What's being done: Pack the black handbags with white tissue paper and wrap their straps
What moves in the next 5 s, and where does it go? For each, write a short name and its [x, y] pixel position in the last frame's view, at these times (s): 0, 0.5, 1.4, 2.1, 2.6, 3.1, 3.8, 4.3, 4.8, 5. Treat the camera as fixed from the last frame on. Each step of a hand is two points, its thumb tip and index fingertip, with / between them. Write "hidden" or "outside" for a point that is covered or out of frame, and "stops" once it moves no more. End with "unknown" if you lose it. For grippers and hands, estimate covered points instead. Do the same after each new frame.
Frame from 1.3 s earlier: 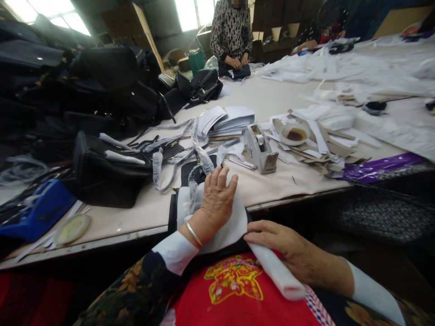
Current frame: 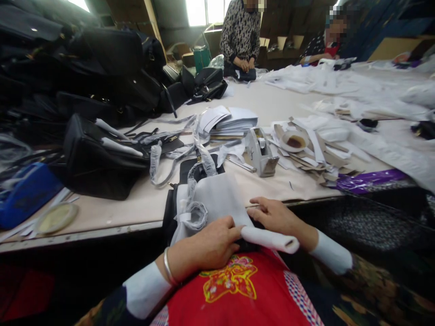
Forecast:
small black handbag: [203, 210] [198, 211] [188, 223] [195, 219] [193, 208] stops
white tissue sheet: [212, 204] [212, 205] [201, 219] [206, 220] [200, 218] [209, 212] stops
rolled white tissue strip: [268, 239] [263, 252] stops
long black strap in translucent sleeve: [203, 151] [203, 151] [203, 151] [203, 151] [203, 151] [213, 137] [248, 92] [268, 108] [280, 113] [284, 122]
left hand: [239, 249]/[246, 241] [234, 257]/[247, 253] [176, 193]/[175, 200] [191, 191]/[189, 182] [196, 172]/[196, 169] unknown
right hand: [249, 212]/[248, 205] [250, 224]/[240, 209] [224, 190]/[222, 180] [213, 206]/[207, 188] [220, 235]/[206, 207] [220, 201]/[214, 187] outside [312, 32]/[305, 32] [289, 87]/[269, 87] [300, 119]/[281, 106]

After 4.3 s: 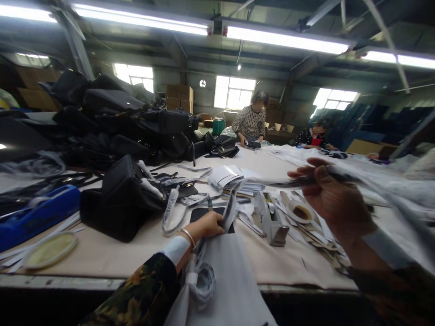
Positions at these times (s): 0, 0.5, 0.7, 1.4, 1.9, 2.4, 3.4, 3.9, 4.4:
long black strap in translucent sleeve: [282, 184] [292, 189] [295, 196] [289, 221] [288, 212] [291, 204] [284, 203] [261, 184] [253, 202]
left hand: [221, 232]/[220, 230] [218, 230]/[218, 231] [218, 230]/[218, 231] [218, 228]/[220, 230] [240, 219]/[244, 218] [237, 217]/[239, 217] [252, 216]/[258, 194] [217, 173]/[218, 176] [257, 204]/[254, 211]
right hand: [313, 165]/[308, 161] [304, 188]/[288, 179] [313, 207]/[296, 191] [374, 227]/[358, 214] [350, 220]/[336, 205] [357, 210]/[345, 196] [332, 209]/[314, 195] [307, 232]/[295, 214] [252, 225]/[250, 214]

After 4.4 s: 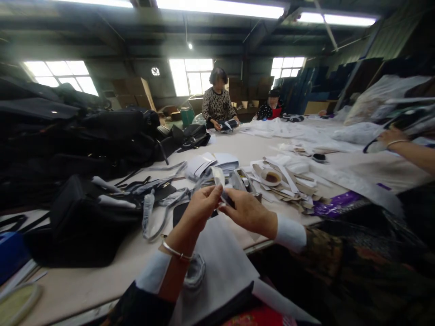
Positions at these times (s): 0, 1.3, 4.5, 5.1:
long black strap in translucent sleeve: [220, 185] [211, 188] [237, 156] [248, 179]
left hand: [221, 185]/[224, 192] [221, 195]/[218, 195] [193, 186]/[191, 171] [203, 221]/[199, 220]
right hand: [222, 206]/[219, 197] [216, 211]/[221, 220] unknown

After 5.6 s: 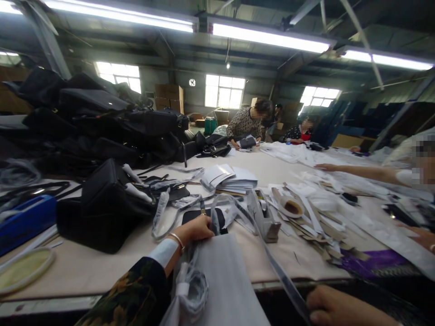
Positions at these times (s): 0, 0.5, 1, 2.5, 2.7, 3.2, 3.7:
long black strap in translucent sleeve: [262, 240] [227, 204] [244, 245] [232, 214] [230, 214] [233, 212] [228, 230]
left hand: [209, 236]/[211, 234] [211, 233]/[217, 235] [210, 235]/[210, 232] [225, 191]/[231, 201] [244, 217]/[239, 232] [243, 204]/[241, 216] [197, 150]/[201, 152]
right hand: [307, 311]/[310, 314] [232, 214]/[233, 191] [283, 272]/[281, 267] [248, 237]/[241, 246] [240, 232]/[231, 240] [233, 217]/[231, 225] [247, 288]/[255, 303]

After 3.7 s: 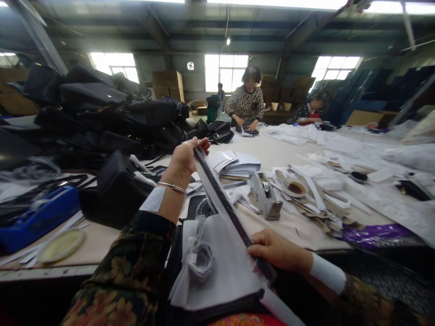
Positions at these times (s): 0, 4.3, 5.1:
long black strap in translucent sleeve: [228, 208] [218, 202] [218, 211]
left hand: [194, 136]/[199, 137] [232, 224]/[226, 236] [229, 233]/[228, 240]
right hand: [245, 256]/[253, 267] [229, 232]/[230, 240] [228, 235]/[234, 242]

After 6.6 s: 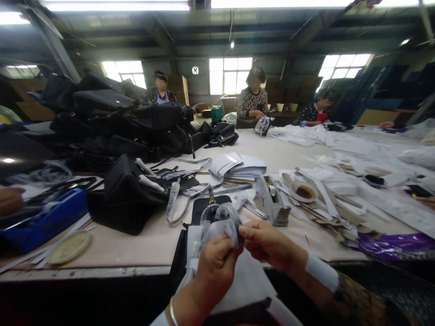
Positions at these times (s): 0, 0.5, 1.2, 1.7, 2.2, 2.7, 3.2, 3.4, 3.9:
rolled white tissue strip: [284, 313] [284, 313] [284, 313] [284, 313] [281, 311] [246, 259] stops
long black strap in translucent sleeve: [228, 225] [228, 226] [230, 231] [224, 228] [224, 230] [229, 238] [229, 245] [229, 245] [231, 248]
left hand: [240, 247]/[244, 256] [229, 232]/[225, 239] [232, 230]/[227, 241] [234, 232]/[229, 243] [237, 235]/[233, 243] [238, 246]/[238, 256] [245, 262]/[245, 269] [244, 257]/[246, 267] [246, 252]/[248, 267]
right hand: [239, 229]/[249, 243] [235, 248]/[243, 256] [233, 248]/[241, 252] [270, 275]/[250, 269] [269, 296]/[259, 297] [247, 268]/[253, 284] [245, 266]/[248, 286] [245, 265]/[252, 286] [246, 253]/[248, 258]

